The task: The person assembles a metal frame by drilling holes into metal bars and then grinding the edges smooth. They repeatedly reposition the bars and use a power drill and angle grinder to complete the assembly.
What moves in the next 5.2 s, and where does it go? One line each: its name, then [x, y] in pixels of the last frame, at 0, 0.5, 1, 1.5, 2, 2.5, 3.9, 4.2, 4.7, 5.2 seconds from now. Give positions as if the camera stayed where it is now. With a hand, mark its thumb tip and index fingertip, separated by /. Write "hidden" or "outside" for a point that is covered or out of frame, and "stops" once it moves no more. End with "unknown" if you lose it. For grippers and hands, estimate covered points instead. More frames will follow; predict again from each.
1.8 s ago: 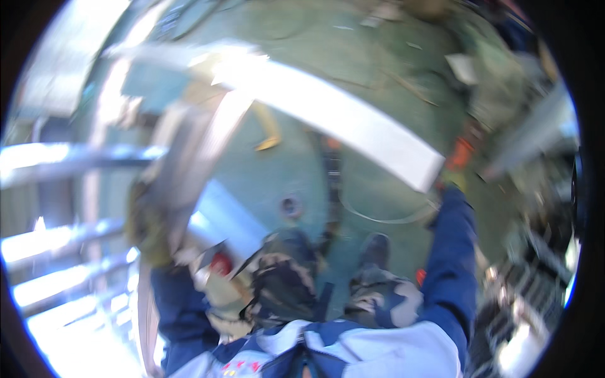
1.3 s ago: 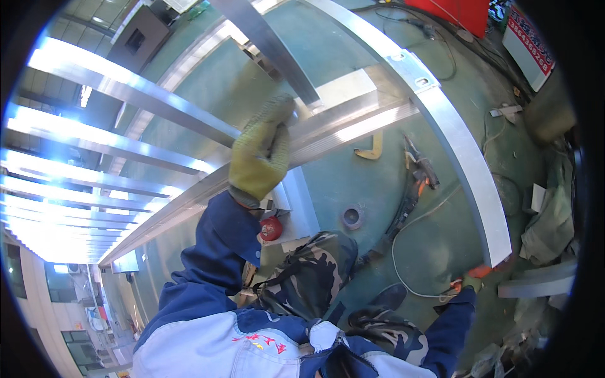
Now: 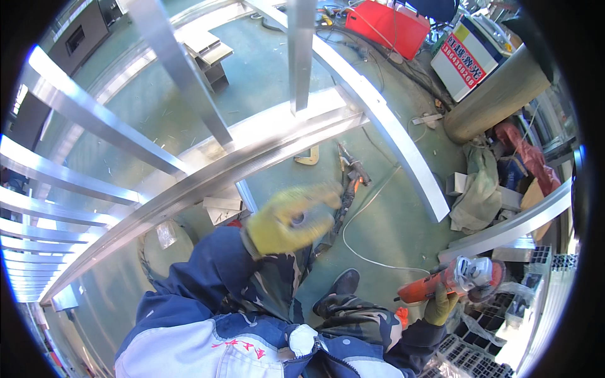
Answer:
orange angle grinder: [446, 282] [382, 250] [321, 236] [306, 236] [306, 227] [286, 201] [262, 183] [265, 197] [262, 186] [262, 185]
left hand: [325, 225]/[335, 201] [331, 329]/[352, 296] [300, 325]/[309, 273] [284, 336]/[315, 305] [300, 334]/[326, 303] [295, 272]/[325, 283] [244, 242]/[297, 258] [249, 261]/[295, 277] [246, 246]/[297, 264] [244, 247]/[292, 269]
right hand: [439, 286]/[450, 266] [412, 252]/[369, 199] [327, 213]/[312, 195] [307, 209]/[290, 198] [298, 199]/[288, 193] [277, 172]/[267, 176] [241, 156]/[234, 156] [247, 162]/[239, 173] [242, 157]/[236, 164] [247, 149]/[239, 160]

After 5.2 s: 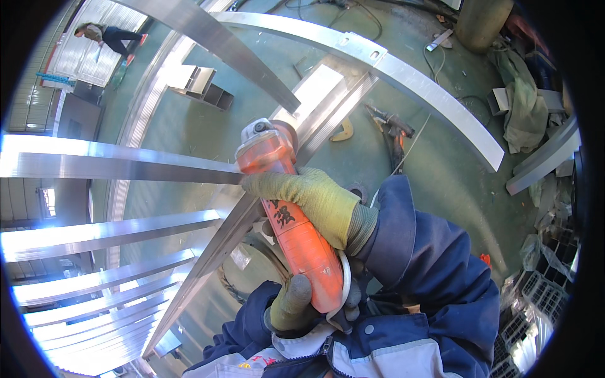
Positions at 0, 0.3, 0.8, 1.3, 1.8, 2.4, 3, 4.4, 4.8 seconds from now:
orange angle grinder: [285, 213] [285, 213] [295, 219] [342, 234] [462, 218] [497, 236] [538, 236] [492, 181] [503, 166]
left hand: [286, 282]/[349, 274] [288, 279]/[349, 275] [294, 287]/[353, 279] [340, 318]/[377, 312] [396, 315]/[395, 251] [414, 320]/[430, 267] [493, 310]/[497, 275] [271, 148]/[256, 128] [273, 149]/[238, 126]
right hand: [253, 189]/[256, 196] [253, 184]/[257, 194] [258, 190]/[264, 199] [306, 214]/[302, 213] [471, 204]/[456, 193] [513, 242]/[504, 221] [554, 272]/[551, 230] [486, 177]/[494, 182] [491, 166]/[500, 165]

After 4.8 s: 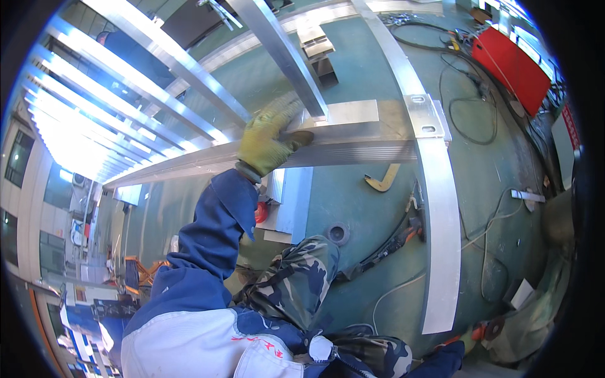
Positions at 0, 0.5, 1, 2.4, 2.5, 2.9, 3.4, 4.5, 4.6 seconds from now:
orange angle grinder: [475, 334] [478, 327] [480, 316] [464, 320] stops
left hand: [307, 140]/[297, 102] [306, 136]/[304, 112] [294, 119]/[301, 105] [305, 123]/[309, 110] [310, 124]/[311, 108] [319, 131]/[316, 108] [331, 129]/[328, 111] stops
right hand: [466, 323]/[473, 330] [469, 316]/[475, 321] [470, 306]/[478, 309] [390, 117]/[389, 91] [352, 112]/[353, 87] [331, 121]/[327, 111] [341, 123]/[336, 110] [344, 123]/[343, 113] [344, 123]/[343, 112]

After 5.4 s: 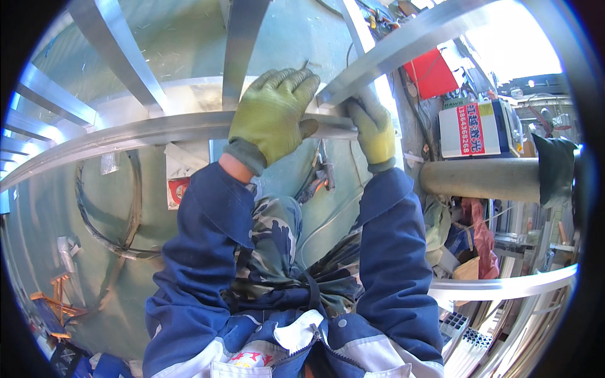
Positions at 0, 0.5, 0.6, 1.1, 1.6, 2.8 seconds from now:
black and orange welding gun with hose: [323, 175] [323, 175] [323, 175] [322, 173] [329, 230] [477, 262]
left hand: [310, 120]/[315, 75] [304, 120]/[303, 77] [302, 121]/[301, 78] [289, 120]/[285, 80] [282, 124]/[285, 90] [364, 375]/[350, 357]
right hand: [354, 105]/[346, 84] [303, 186]/[306, 180] [297, 186]/[305, 185] [291, 183]/[308, 188] [292, 238]/[297, 242] [430, 283]/[420, 276]

